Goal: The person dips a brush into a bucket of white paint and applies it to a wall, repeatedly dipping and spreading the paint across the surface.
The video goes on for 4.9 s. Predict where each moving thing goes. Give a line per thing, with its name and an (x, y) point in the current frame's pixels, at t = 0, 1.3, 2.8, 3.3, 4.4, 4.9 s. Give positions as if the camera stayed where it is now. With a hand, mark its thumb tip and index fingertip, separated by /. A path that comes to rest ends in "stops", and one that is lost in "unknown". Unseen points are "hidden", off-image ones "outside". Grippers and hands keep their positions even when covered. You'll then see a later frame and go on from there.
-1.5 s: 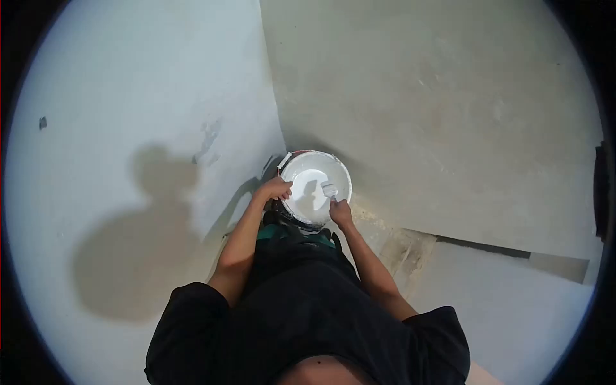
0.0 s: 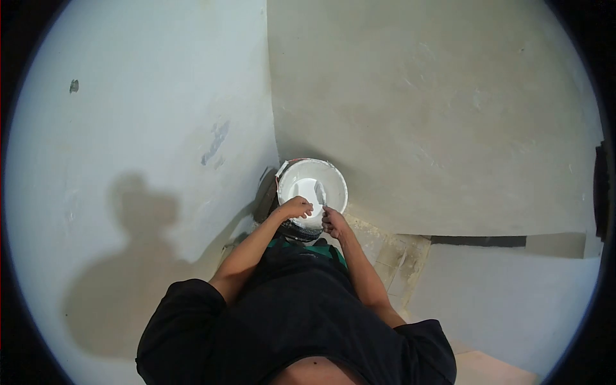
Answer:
paint-covered paintbrush: (322, 201) (317, 205) (325, 194) (321, 194) (374, 66) outside
left hand: (313, 206)/(311, 212) (307, 212)/(306, 214) (313, 204)/(313, 208) (320, 197)/(321, 204) (327, 125)/(331, 141) (288, 8)/(309, 37)
right hand: (324, 205)/(324, 214) (321, 208)/(320, 207) (326, 196)/(326, 200) (321, 201)/(327, 197) (362, 115)/(375, 77) (357, 17)/outside

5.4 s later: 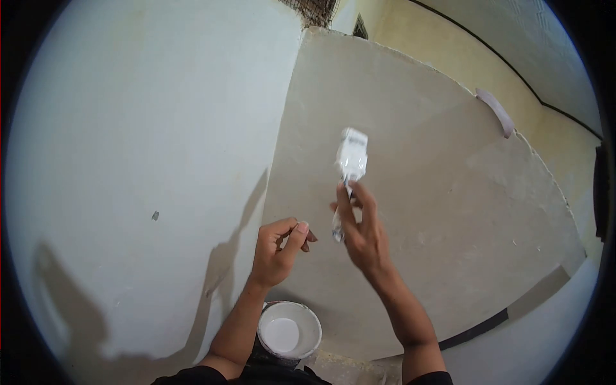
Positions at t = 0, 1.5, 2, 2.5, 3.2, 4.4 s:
paint-covered paintbrush: (348, 177) (306, 176) (290, 209) (301, 183) (281, 226) (274, 253)
left hand: (303, 224)/(311, 240) (275, 218)/(287, 238) (270, 223)/(282, 240) (283, 239)/(287, 254) (263, 247)/(266, 262) (265, 257)/(269, 268)
right hand: (336, 211)/(341, 188) (312, 205)/(302, 185) (299, 239)/(290, 224) (302, 206)/(300, 193) (286, 227)/(286, 228) (275, 260)/(277, 256)

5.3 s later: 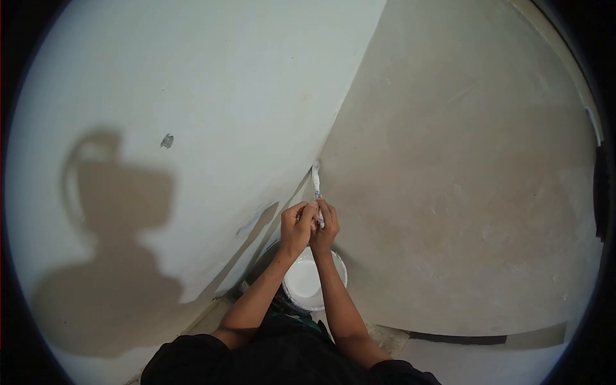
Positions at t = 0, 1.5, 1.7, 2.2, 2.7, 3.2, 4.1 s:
paint-covered paintbrush: (318, 193) (382, 82) (418, 23) (403, 41) (418, 6) (416, 18) (438, 38)
left hand: (312, 204)/(316, 220) (344, 105)/(356, 140) (390, 76)/(397, 109) (386, 10)/(401, 46) outside/(426, 35) outside/(417, 43) (427, 29)/(431, 69)
right hand: (313, 209)/(319, 198) (383, 109)/(379, 88) (418, 45)/(418, 19) (409, 91)/(403, 55) (412, 48)/(412, 22) (408, 59)/(406, 37) (424, 81)/(423, 54)

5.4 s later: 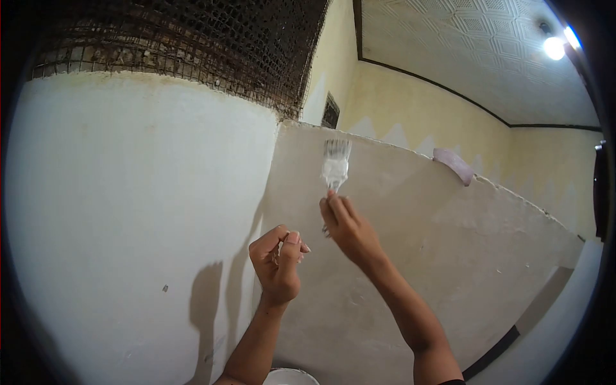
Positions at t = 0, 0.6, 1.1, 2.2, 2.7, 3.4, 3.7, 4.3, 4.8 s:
paint-covered paintbrush: (333, 184) (312, 222) (312, 200) (354, 223) (382, 236) (360, 269) (389, 229) (369, 246) (340, 299)
left hand: (291, 235)/(300, 252) (268, 258)/(280, 272) (261, 260)/(273, 274) (303, 272)/(309, 287) (321, 280)/(327, 294) (346, 284)/(345, 296) (339, 274)/(341, 288) (321, 282)/(325, 296) (323, 301)/(330, 315)
right hand: (330, 218)/(326, 200) (312, 247)/(307, 233) (316, 220)/(307, 205) (350, 254)/(346, 241) (381, 252)/(379, 240) (363, 282)/(363, 272) (383, 253)/(384, 241) (372, 255)/(372, 246) (342, 325)/(337, 314)

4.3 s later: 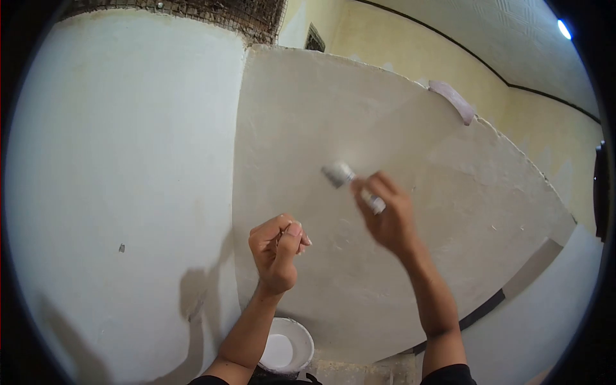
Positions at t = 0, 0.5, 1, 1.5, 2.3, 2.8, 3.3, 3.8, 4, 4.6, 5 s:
paint-covered paintbrush: (352, 183) (322, 244) (359, 201) (339, 237) (415, 241) (495, 195) (464, 247) (532, 198) (487, 211) (508, 207) (493, 196)
left hand: (292, 226)/(299, 243) (298, 249)/(307, 265) (289, 262)/(298, 278) (293, 265)/(302, 282) (368, 268)/(373, 284) (434, 273)/(433, 288) (450, 273)/(450, 286) (468, 267)/(465, 280) (464, 268)/(462, 281) (446, 273)/(445, 285) (463, 184)/(459, 182)
right hand: (357, 193)/(356, 183) (324, 274)/(318, 262) (358, 232)/(350, 215) (341, 265)/(335, 251) (409, 261)/(415, 246) (488, 209)/(495, 197) (461, 267)/(463, 256) (526, 207)/(532, 200) (481, 234)/(484, 220) (503, 217)/(509, 211) (483, 212)/(495, 203)

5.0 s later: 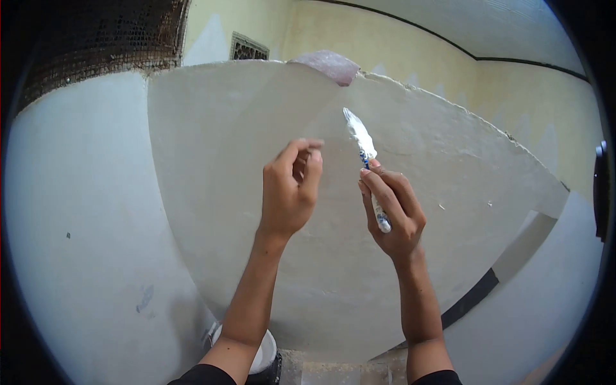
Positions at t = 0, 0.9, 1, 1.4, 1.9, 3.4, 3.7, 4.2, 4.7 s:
paint-covered paintbrush: (368, 162) (358, 147) (354, 148) (336, 124) (319, 118) (242, 332) (242, 350) (246, 351) (245, 346)
pale purple sandpaper sheet: (327, 65) (341, 57) (341, 57) (329, 54) (295, 44) hidden hidden hidden hidden
left hand: (317, 154)/(322, 153) (343, 53)/(331, 65) (336, 52)/(326, 66) (317, 41)/(314, 56) (206, 94)/(253, 89) (220, 347)/(221, 354) (229, 348)/(232, 354) (232, 348)/(235, 353) (239, 354)/(243, 363)
right hand: (361, 185)/(366, 170) (346, 171)/(354, 152) (343, 173)/(350, 154) (325, 157)/(323, 137) (308, 153)/(307, 132) (250, 334)/(249, 334) (247, 353)/(246, 353) stops

